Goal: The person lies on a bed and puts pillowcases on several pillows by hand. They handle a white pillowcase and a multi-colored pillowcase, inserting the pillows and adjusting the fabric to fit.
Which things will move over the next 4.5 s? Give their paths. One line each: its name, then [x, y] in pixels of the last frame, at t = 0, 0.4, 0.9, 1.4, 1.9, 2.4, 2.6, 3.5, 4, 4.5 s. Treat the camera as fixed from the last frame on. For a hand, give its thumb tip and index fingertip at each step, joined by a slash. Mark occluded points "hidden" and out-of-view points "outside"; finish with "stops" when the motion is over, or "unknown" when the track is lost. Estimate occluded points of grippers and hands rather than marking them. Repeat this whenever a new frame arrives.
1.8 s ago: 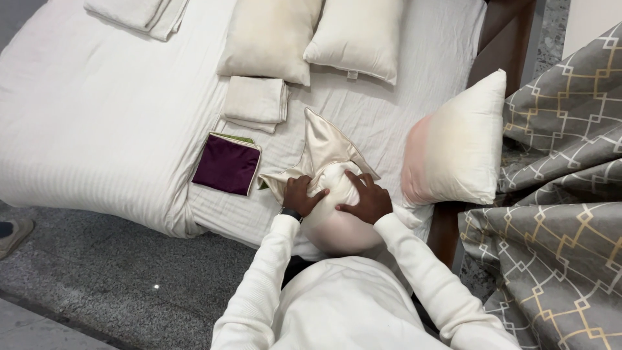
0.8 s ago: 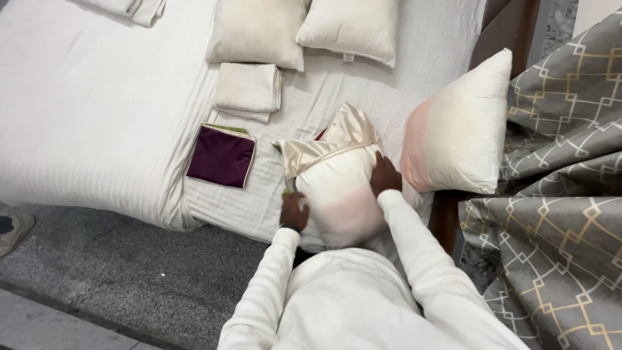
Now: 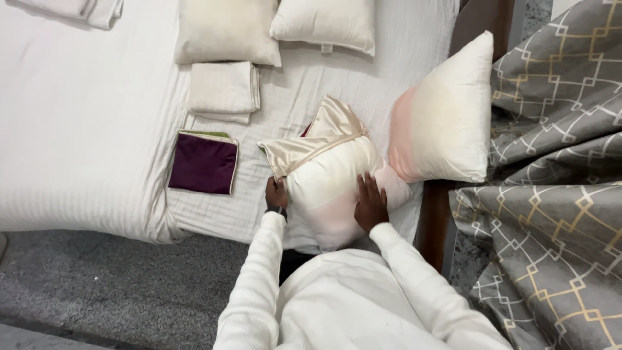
white and pink pillow: [335, 192] [366, 188] [366, 185] [341, 186] [340, 191] [313, 200] [306, 207] [303, 216] [285, 218] [278, 233]
red, green and cream satin pillowcase: [319, 138] [346, 133] [327, 144] [309, 152] [301, 155] [288, 147] [281, 154] [281, 159] [252, 170] [244, 186]
left hand: [283, 177]/[282, 179] [312, 163]/[315, 159] [327, 185]/[323, 187] [297, 213]/[279, 201] [317, 222]/[303, 204] [307, 187]/[273, 170] [299, 184]/[262, 163] [270, 181]/[260, 172] [236, 189]/[224, 197] [234, 218]/[210, 208]
right hand: [361, 199]/[360, 173] [324, 209]/[349, 172] [340, 168]/[352, 132] [360, 157]/[363, 145] [369, 169]/[383, 161] [322, 216]/[321, 215] [299, 237]/[298, 239] [322, 202]/[320, 200] [326, 229]/[324, 209] [292, 194]/[280, 184]

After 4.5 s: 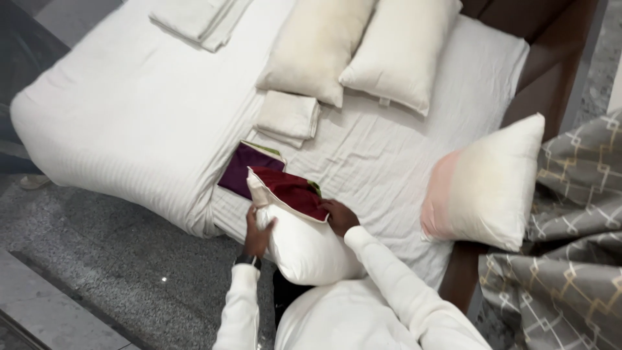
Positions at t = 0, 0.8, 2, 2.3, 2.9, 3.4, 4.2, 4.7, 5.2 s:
white and pink pillow: [305, 243] [328, 261] [331, 228] [328, 226] [320, 233] [313, 230] [311, 233] [305, 227] [305, 228]
red, green and cream satin pillowcase: [289, 192] [315, 208] [338, 165] [328, 163] [314, 172] [302, 170] [294, 179] [289, 174] [291, 174]
left hand: [272, 217]/[254, 204] [285, 242]/[268, 217] [318, 194]/[315, 174] [307, 190]/[307, 187] [291, 201]/[292, 206] [305, 223]/[277, 201] [309, 238]/[285, 205] [295, 237]/[265, 205] [293, 235]/[266, 206]
right hand: [328, 212]/[319, 200] [366, 241]/[378, 226] [328, 242]/[337, 217] [309, 235]/[313, 203] [301, 216]/[303, 192] [303, 203]/[298, 194] [310, 200]/[311, 181] [304, 206]/[318, 180] [309, 211]/[312, 185]

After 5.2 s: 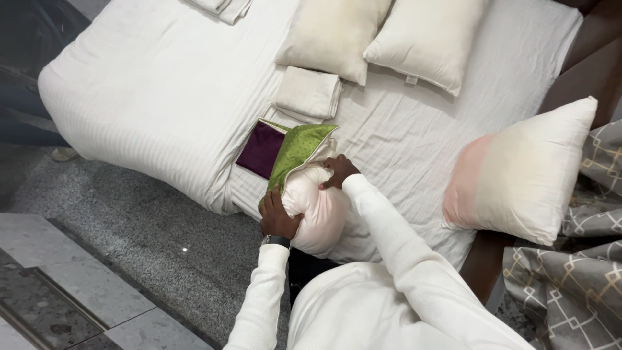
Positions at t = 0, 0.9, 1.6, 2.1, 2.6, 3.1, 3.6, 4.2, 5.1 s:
white and pink pillow: [315, 209] [345, 195] [379, 191] [351, 188] [349, 196] [355, 198] [351, 206] stops
red, green and cream satin pillowcase: [301, 153] [348, 120] [371, 141] [353, 133] [348, 142] [356, 141] [349, 150] [346, 149] [341, 148]
left hand: [302, 216]/[275, 185] [302, 215]/[298, 210] [349, 216]/[337, 195] [346, 171]/[329, 151] [353, 165]/[330, 148] [336, 157]/[340, 153] [337, 171]/[329, 164] [332, 168]/[321, 174] [327, 176]/[320, 172]
right hand: [320, 192]/[323, 164] [346, 188]/[356, 161] [419, 203]/[418, 214] [354, 198]/[365, 190] [333, 211]/[340, 179] [339, 198]/[350, 157] [336, 200]/[343, 167] [331, 197]/[340, 162] [363, 198]/[363, 180]

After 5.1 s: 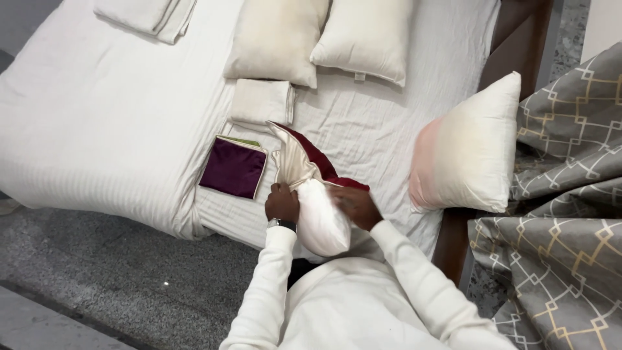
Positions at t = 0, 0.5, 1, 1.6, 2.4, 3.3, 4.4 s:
white and pink pillow: [321, 214] [344, 202] [336, 211] [312, 181] [314, 197] [321, 209] [322, 217]
red, green and cream satin pillowcase: [303, 160] [318, 149] [320, 157] [314, 138] [310, 162] [325, 164] [321, 173]
left hand: [295, 190]/[287, 187] [360, 225]/[331, 176] [328, 208]/[326, 178] [265, 195]/[262, 188] [330, 173]/[328, 160] [318, 175]/[321, 169] [317, 187]/[311, 185]
right hand: [333, 207]/[330, 189] [367, 176]/[363, 158] [353, 202]/[353, 200] [357, 195]/[366, 163] [333, 211]/[337, 181] [323, 233]/[319, 207] [329, 238]/[331, 191]

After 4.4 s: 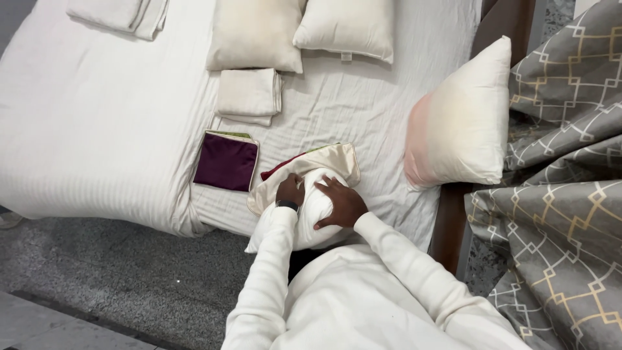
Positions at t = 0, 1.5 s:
white and pink pillow: [309, 209] [320, 175]
red, green and cream satin pillowcase: [306, 165] [307, 125]
right hand: [315, 230]/[315, 183] [309, 211]/[324, 161]

